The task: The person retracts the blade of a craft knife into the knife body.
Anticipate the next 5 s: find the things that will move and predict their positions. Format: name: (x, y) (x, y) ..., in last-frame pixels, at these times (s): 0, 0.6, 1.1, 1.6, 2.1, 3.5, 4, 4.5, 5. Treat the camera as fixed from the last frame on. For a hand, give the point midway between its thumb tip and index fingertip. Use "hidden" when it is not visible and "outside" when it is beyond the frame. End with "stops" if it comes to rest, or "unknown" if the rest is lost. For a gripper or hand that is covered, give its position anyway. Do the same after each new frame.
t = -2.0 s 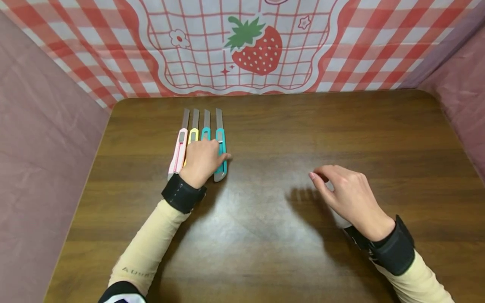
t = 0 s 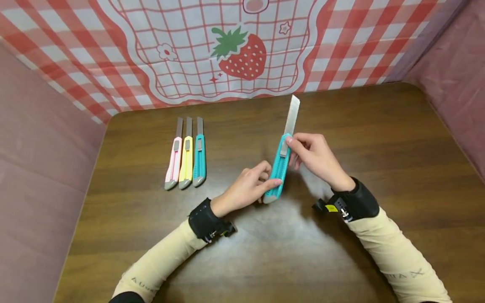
teal craft knife: (280, 162) (292, 150) (283, 155) (283, 155) (282, 155) stops
left hand: (281, 181) (285, 192) (283, 192) (281, 189) stops
right hand: (290, 146) (296, 138) (295, 140) (294, 142) (292, 142) (288, 145) (287, 148) stops

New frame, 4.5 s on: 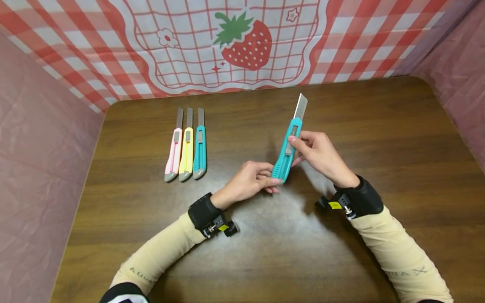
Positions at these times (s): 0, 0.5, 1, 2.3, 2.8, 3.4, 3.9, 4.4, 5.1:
teal craft knife: (289, 148) (288, 150) (287, 148) (291, 145) (290, 143) (289, 142) (287, 142) (286, 139) (283, 139)
left hand: (285, 180) (285, 181) (284, 179) (281, 172) (279, 170) (280, 170) (279, 169) (278, 166) (277, 166)
right hand: (291, 143) (291, 146) (290, 144) (292, 146) (290, 143) (290, 144) (287, 147) (285, 147) (281, 154)

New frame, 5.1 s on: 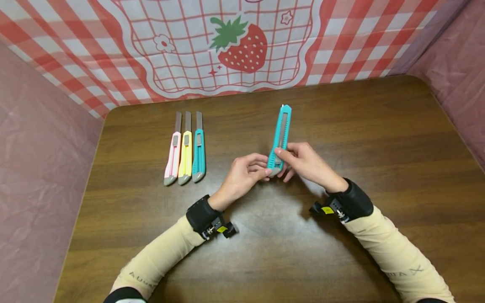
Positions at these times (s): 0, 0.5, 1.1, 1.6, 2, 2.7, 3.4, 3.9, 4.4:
teal craft knife: (280, 140) (281, 140) (282, 140) (281, 140) (281, 141) (296, 135) (305, 135) (309, 137) (309, 138)
right hand: (278, 155) (279, 153) (280, 157) (279, 158) (279, 158) (297, 147) (305, 145) (311, 145) (313, 147)

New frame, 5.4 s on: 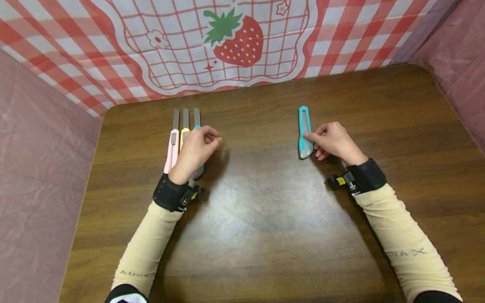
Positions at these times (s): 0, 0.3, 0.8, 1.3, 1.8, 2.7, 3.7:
teal craft knife: (198, 126) (198, 126) (198, 147) (202, 146) (208, 144) (245, 151) (269, 163)
left hand: (226, 139) (209, 140) (202, 145) (208, 151) (214, 150) (251, 154) (274, 168)
right hand: (313, 139) (313, 139) (313, 138) (312, 138) (313, 138) (297, 136) (279, 150)

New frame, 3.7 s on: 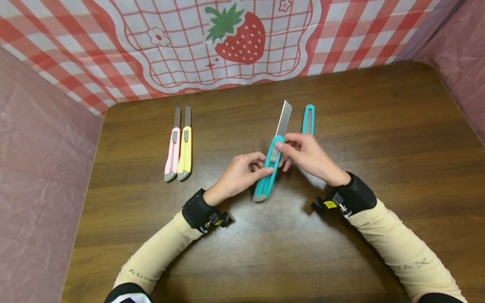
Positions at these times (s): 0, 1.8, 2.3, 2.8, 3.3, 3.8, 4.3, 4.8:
teal craft knife: (271, 162) (288, 148) stops
left hand: (276, 168) (281, 183) stops

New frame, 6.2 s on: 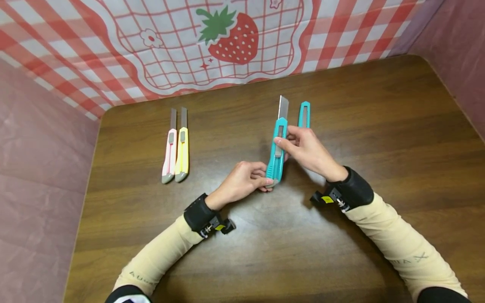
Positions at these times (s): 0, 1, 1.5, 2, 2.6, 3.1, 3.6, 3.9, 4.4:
left hand: (277, 180) (279, 176) (279, 176) (280, 178) (281, 180) (279, 176) (279, 175) (279, 173) (277, 170)

